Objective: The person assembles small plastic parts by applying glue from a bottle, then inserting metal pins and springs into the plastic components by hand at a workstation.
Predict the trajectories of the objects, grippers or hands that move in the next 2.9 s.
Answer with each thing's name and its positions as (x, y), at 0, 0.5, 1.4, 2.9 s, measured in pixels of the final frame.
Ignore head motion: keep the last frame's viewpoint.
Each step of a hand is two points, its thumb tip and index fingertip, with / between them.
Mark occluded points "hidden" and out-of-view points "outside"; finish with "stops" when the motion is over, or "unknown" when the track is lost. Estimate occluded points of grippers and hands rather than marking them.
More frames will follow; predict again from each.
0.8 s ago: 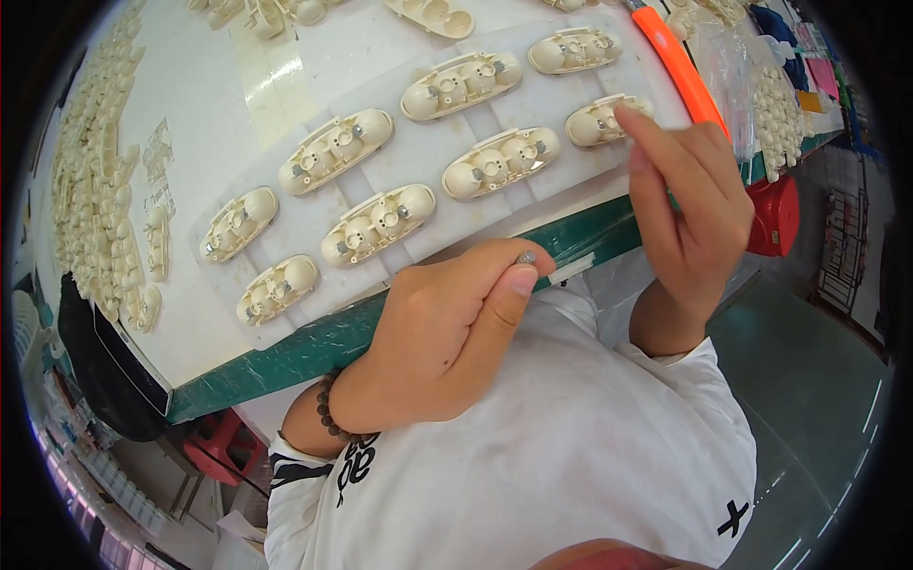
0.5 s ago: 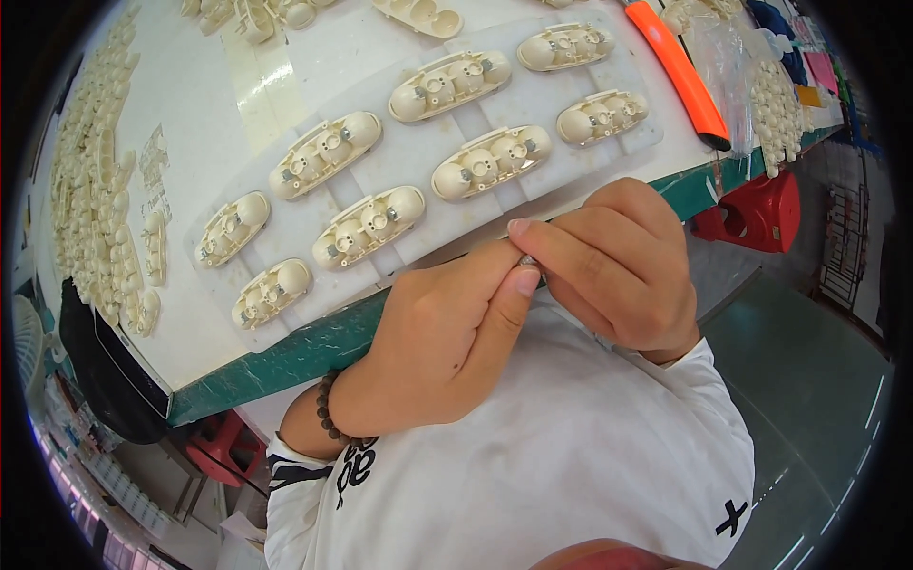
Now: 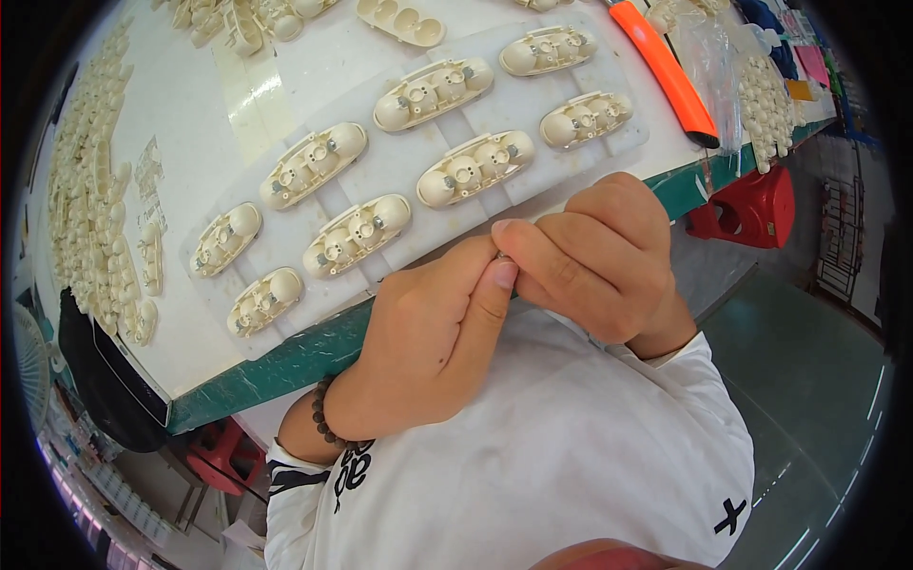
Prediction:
cream oval plastic shell: (357, 235) (357, 235) (357, 235) (217, 320)
cream oval plastic shell: (314, 165) (314, 165) (314, 165) (176, 287)
cream oval plastic shell: (432, 94) (432, 94) (432, 94) (381, 132)
cream oval plastic shell: (475, 168) (475, 168) (475, 168) (401, 198)
left hand: (507, 273)/(511, 274) (496, 272)/(511, 266) (391, 507)/(367, 336) (241, 336)/(199, 323)
right hand: (529, 255)/(509, 229) (634, 119)/(631, 91) (648, 114)/(659, 92) (428, 222)/(387, 185)

